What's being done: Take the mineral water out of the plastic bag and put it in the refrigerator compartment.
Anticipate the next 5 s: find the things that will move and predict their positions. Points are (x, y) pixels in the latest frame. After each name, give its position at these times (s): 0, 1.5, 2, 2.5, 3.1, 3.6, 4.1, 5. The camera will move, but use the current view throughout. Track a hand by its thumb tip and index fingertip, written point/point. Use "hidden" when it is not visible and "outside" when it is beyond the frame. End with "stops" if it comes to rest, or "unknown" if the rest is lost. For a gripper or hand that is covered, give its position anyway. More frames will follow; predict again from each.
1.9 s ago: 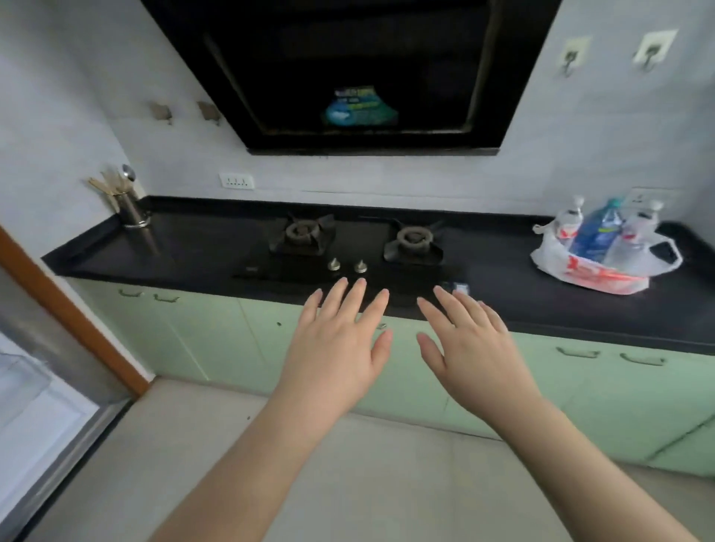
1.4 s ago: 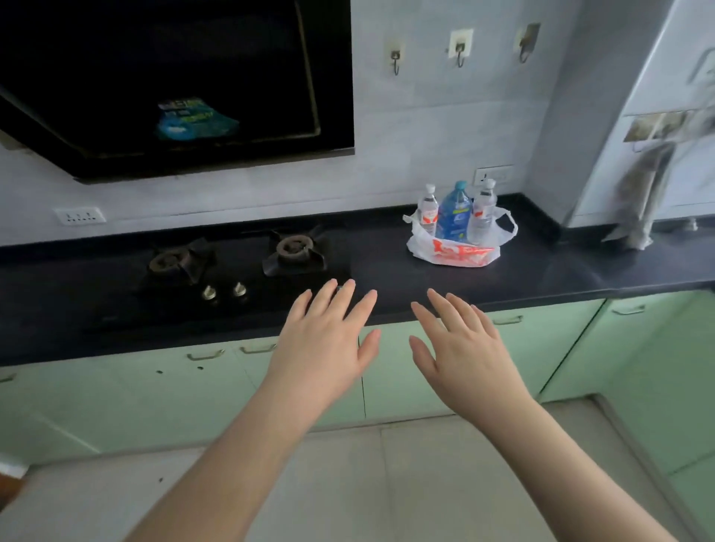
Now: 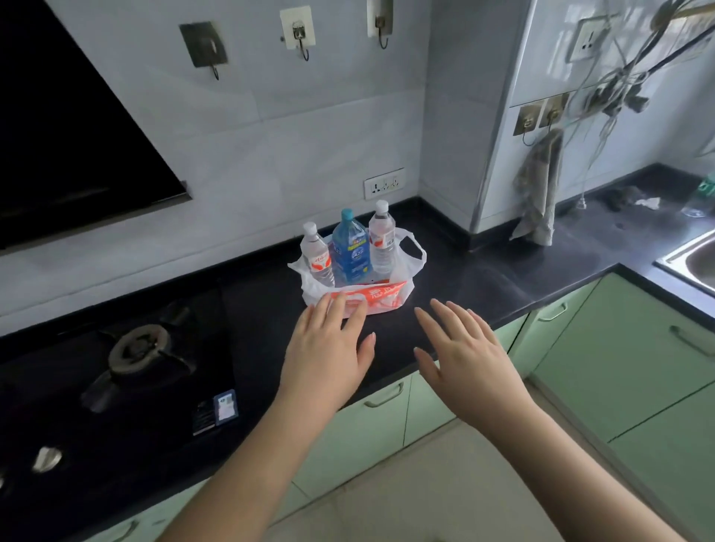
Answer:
clear water bottle with red and white label: (317, 257) (317, 257) (317, 257) (317, 257) (316, 254) (315, 252) (323, 243) (273, 230)
clear water bottle with red and white label: (382, 239) (382, 239) (382, 239) (382, 239) (384, 238) (385, 236) (390, 237) (364, 216)
left hand: (367, 333)/(356, 302) (343, 293)/(341, 276) (357, 279)/(350, 271) (340, 282)/(335, 291) (337, 266)/(310, 265) (333, 263)/(311, 264) (347, 260)/(329, 256) (271, 228)/(290, 240)
right hand: (419, 349)/(426, 316) (357, 279)/(356, 261) (368, 271)/(364, 261) (384, 261)/(387, 263) (371, 247)/(379, 240) (374, 246)/(383, 241) (375, 247)/(387, 237) (355, 211)/(353, 228)

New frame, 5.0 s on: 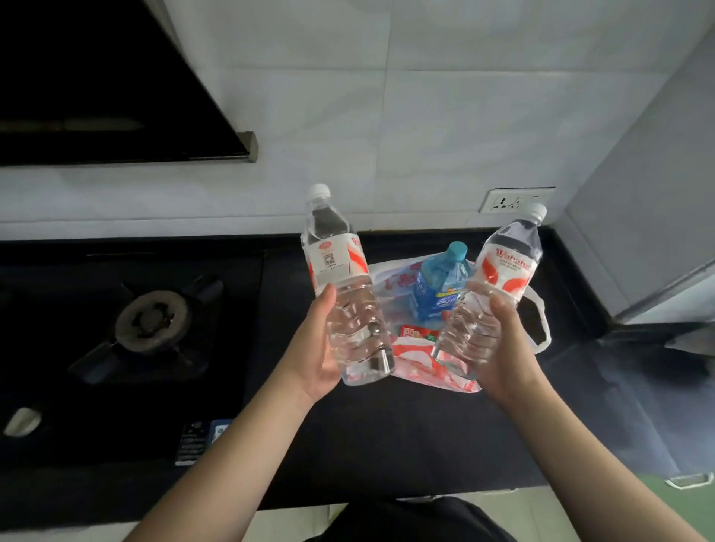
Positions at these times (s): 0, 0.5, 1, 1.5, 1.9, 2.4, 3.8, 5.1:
clear water bottle with red and white label: (346, 291) (306, 321) (387, 421) outside hidden hidden hidden hidden
clear water bottle with red and white label: (492, 291) (471, 308) (546, 358) outside hidden hidden hidden hidden
left hand: (344, 282)/(366, 286) (297, 313)/(347, 313) (386, 413)/(399, 369) outside unknown
right hand: (486, 289)/(463, 291) (492, 323)/(434, 300) (610, 392)/(488, 352) outside unknown

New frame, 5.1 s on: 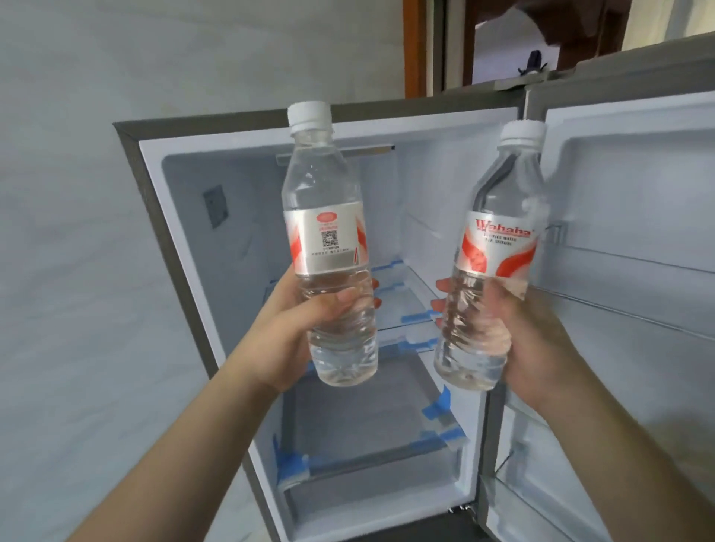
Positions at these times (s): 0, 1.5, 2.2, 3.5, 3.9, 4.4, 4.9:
clear water bottle with red and white label: (331, 250) (316, 254) (322, 254) stops
clear water bottle with red and white label: (493, 259) (361, 252) (352, 251) stops
left hand: (351, 295)/(357, 268) (334, 266)/(322, 254) (338, 267)/(326, 253) (321, 309)/(307, 292) (323, 334)/(311, 311) (329, 369)/(311, 336) (180, 426)/(160, 374)
right hand: (482, 293)/(453, 267) (345, 265)/(357, 255) (344, 264)/(355, 253) (354, 307)/(369, 293) (359, 330)/(366, 312) (373, 351)/(374, 330) (267, 371)/(273, 341)

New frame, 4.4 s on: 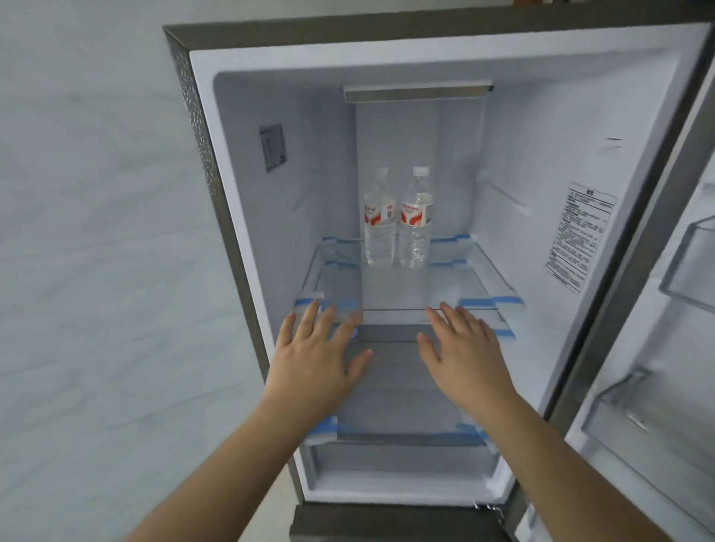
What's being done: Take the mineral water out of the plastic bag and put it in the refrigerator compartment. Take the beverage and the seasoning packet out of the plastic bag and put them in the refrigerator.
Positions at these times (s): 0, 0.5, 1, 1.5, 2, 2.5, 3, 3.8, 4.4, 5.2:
left hand: (370, 347)/(357, 305) (201, 384)/(192, 321) outside unknown
right hand: (424, 335)/(428, 310) (302, 338)/(314, 304) (49, 425)/(82, 362) outside outside unknown

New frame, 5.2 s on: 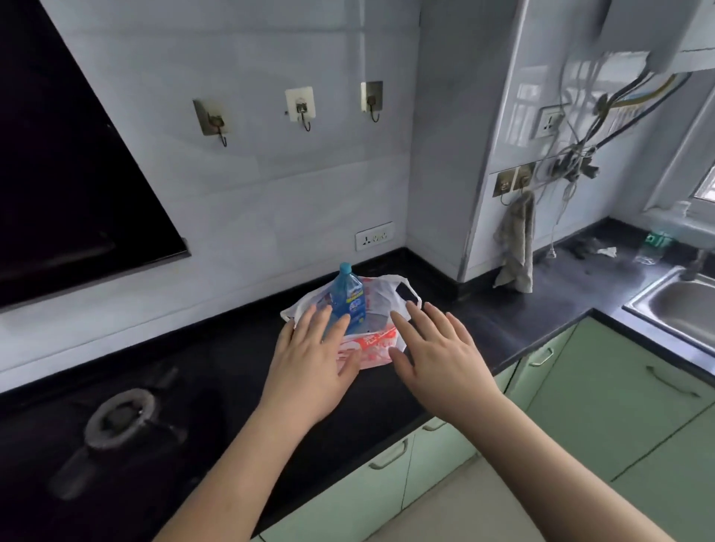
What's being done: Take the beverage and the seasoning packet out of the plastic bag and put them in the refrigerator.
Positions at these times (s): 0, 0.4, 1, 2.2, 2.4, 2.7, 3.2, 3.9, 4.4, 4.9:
blue beverage bottle: (347, 298) (347, 298) (347, 298) (347, 299) (347, 301) (347, 302) (347, 303) (350, 284) (325, 263) (291, 266)
red seasoning packet: hidden hidden (355, 328) (355, 328) (355, 328) (355, 328) (353, 329) (362, 302) (351, 286) (360, 268)
left hand: (358, 346)/(344, 307) (367, 316)/(353, 285) (356, 305)/(343, 287) (355, 306)/(328, 290) (357, 306)/(332, 293) (357, 305)/(333, 296) (360, 305)/(340, 299) (361, 289)/(341, 274) (336, 264)/(321, 256) (278, 252)/(293, 252)
right hand: (391, 346)/(395, 314) (390, 305)/(388, 283) (373, 303)/(369, 291) (367, 348)/(361, 327) (367, 348)/(360, 326) (369, 346)/(361, 323) (370, 333)/(361, 324) (365, 312)/(375, 304) (361, 299)/(369, 289) (361, 270)/(365, 274)

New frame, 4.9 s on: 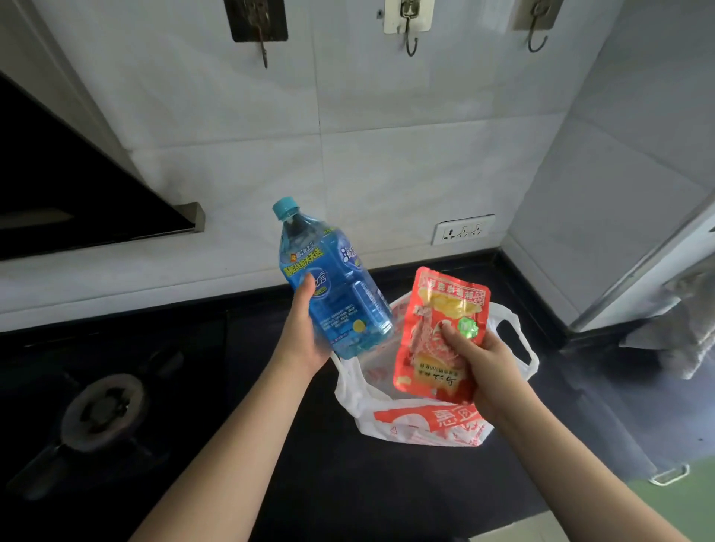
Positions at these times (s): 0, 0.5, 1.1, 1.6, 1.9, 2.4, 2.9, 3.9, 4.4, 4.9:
blue beverage bottle: (333, 284) (316, 314) (356, 363) outside outside hidden hidden hidden hidden hidden
red seasoning packet: (442, 335) (448, 336) (487, 339) (405, 430) outside hidden hidden hidden hidden hidden
left hand: (314, 270)/(340, 265) (292, 292)/(332, 295) (377, 383)/(356, 332) outside/(225, 504) unknown
right hand: (442, 327)/(443, 325) (460, 327)/(455, 320) (488, 325)/(472, 319) (406, 395)/(390, 387) (286, 510)/(276, 490) unknown

